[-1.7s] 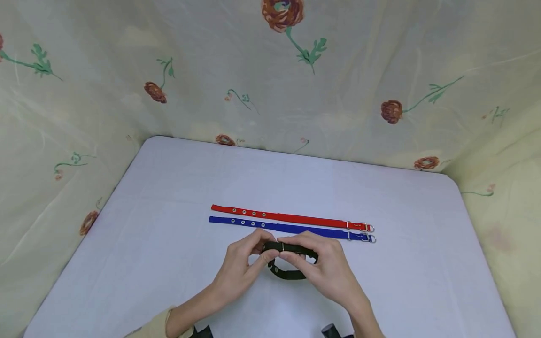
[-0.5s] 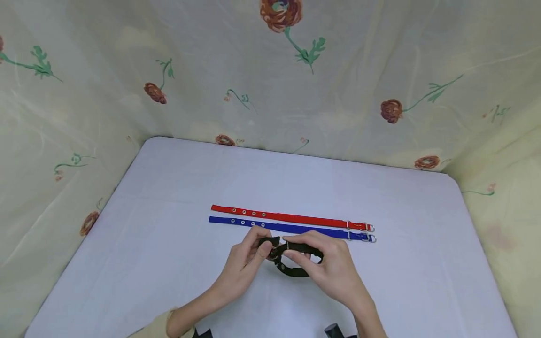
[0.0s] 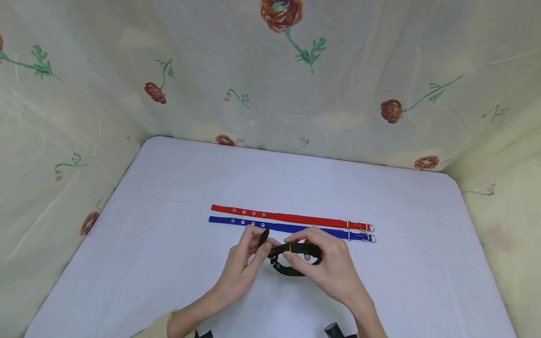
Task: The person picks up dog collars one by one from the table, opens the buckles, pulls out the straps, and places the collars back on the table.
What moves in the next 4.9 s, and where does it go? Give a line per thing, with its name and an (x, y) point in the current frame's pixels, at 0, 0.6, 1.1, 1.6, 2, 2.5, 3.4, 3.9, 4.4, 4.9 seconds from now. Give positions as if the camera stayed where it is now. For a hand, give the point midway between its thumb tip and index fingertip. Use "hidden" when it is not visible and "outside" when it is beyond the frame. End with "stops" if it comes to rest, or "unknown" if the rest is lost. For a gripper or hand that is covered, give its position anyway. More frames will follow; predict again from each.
black dog collar: (294, 271) (293, 275) (278, 271) (276, 270) (276, 267) (274, 278) (272, 293) (274, 297) (278, 302) (278, 300)
left hand: (280, 236) (286, 237) (289, 243) (291, 250) (292, 248) (287, 241) (283, 233) (286, 236) stops

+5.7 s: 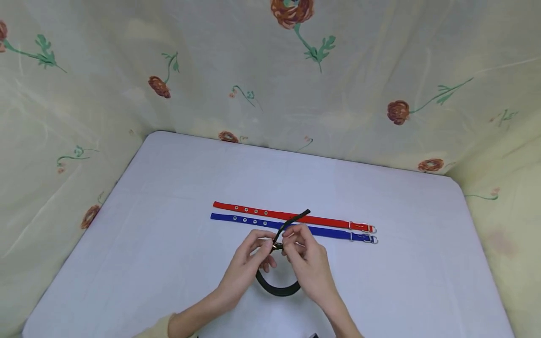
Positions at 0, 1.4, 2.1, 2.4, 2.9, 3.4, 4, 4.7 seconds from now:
left hand: (285, 234) (290, 246) (288, 245) (291, 244) (288, 245) (287, 243) (285, 243) (284, 240)
right hand: (294, 233) (301, 229) (306, 228) (303, 230) (302, 229) (302, 229) (305, 227) (300, 229)

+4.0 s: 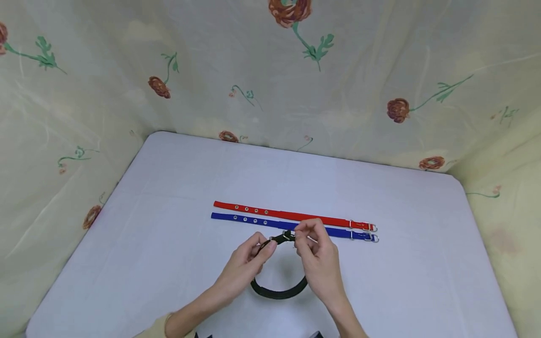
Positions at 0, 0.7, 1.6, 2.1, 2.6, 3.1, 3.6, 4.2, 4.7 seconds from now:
black dog collar: (280, 295) (278, 298) (279, 299) (286, 289) (294, 269) (302, 235) (308, 211) (300, 205) (300, 202)
left hand: (285, 242) (284, 239) (285, 238) (271, 230) (246, 212) (233, 202) (230, 200) (233, 190) (237, 186)
right hand: (305, 226) (300, 228) (299, 229) (318, 216) (349, 199) (380, 187) (395, 188) (377, 198) (370, 204)

